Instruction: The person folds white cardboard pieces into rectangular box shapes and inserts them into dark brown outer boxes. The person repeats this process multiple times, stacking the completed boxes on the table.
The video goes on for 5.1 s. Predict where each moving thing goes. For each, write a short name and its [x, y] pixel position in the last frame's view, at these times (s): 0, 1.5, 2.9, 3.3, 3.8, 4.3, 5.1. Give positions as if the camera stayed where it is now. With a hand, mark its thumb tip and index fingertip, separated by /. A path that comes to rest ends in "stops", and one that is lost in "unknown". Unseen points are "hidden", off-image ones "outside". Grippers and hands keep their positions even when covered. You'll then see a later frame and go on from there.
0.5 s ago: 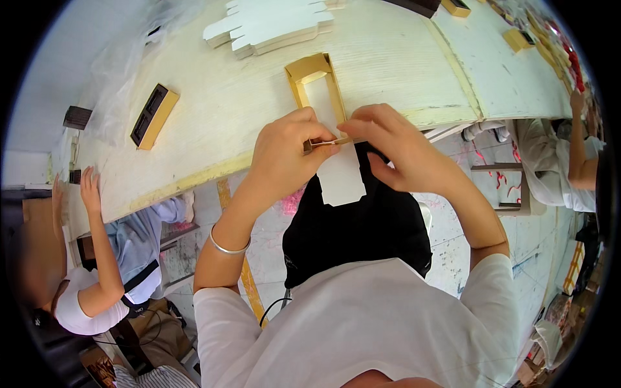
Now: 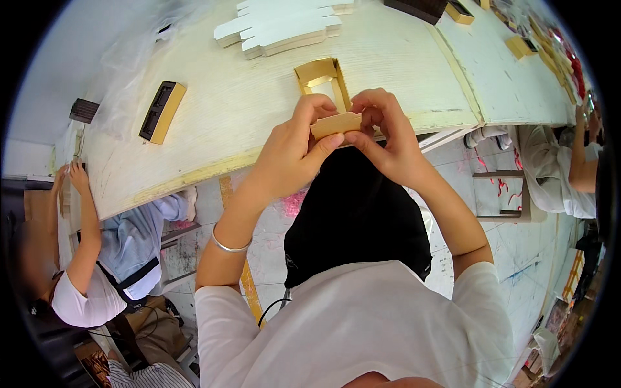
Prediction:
gold cardboard box with white bottom: [325, 97] [338, 116] [335, 122] [345, 134] [347, 130] [339, 118] [345, 99]
left hand: [342, 136]/[329, 109] [311, 164]/[306, 153] [310, 140]/[289, 83] [321, 137]/[296, 96] [307, 136]/[288, 101] [311, 141]/[287, 68] [328, 129]/[314, 85]
right hand: [348, 137]/[347, 110] [362, 109]/[360, 87] [322, 110]/[314, 91] [328, 105]/[316, 100] [314, 114]/[317, 107] [329, 46]/[325, 37] unknown

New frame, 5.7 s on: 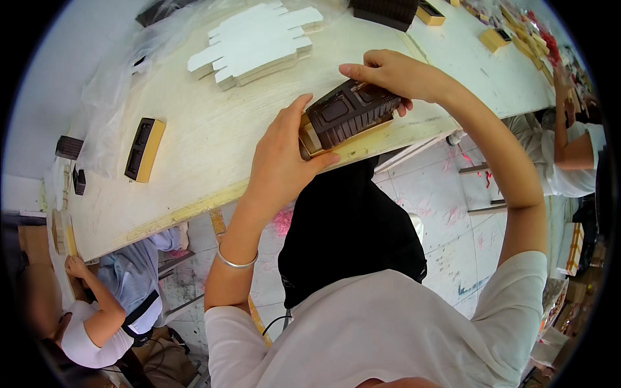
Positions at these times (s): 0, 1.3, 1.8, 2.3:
gold cardboard box with white bottom: [342, 132] [327, 142] [326, 139] [310, 134]
dark brown plastic tray insert: [353, 111] [328, 133] [325, 132] [308, 129]
left hand: [335, 155]/[309, 97] [335, 163]/[319, 102] [337, 153]/[321, 103] [306, 151]/[276, 81]
right hand: [336, 69]/[372, 86] [369, 136]/[338, 129] [358, 150]/[334, 125] [360, 170]/[334, 105]

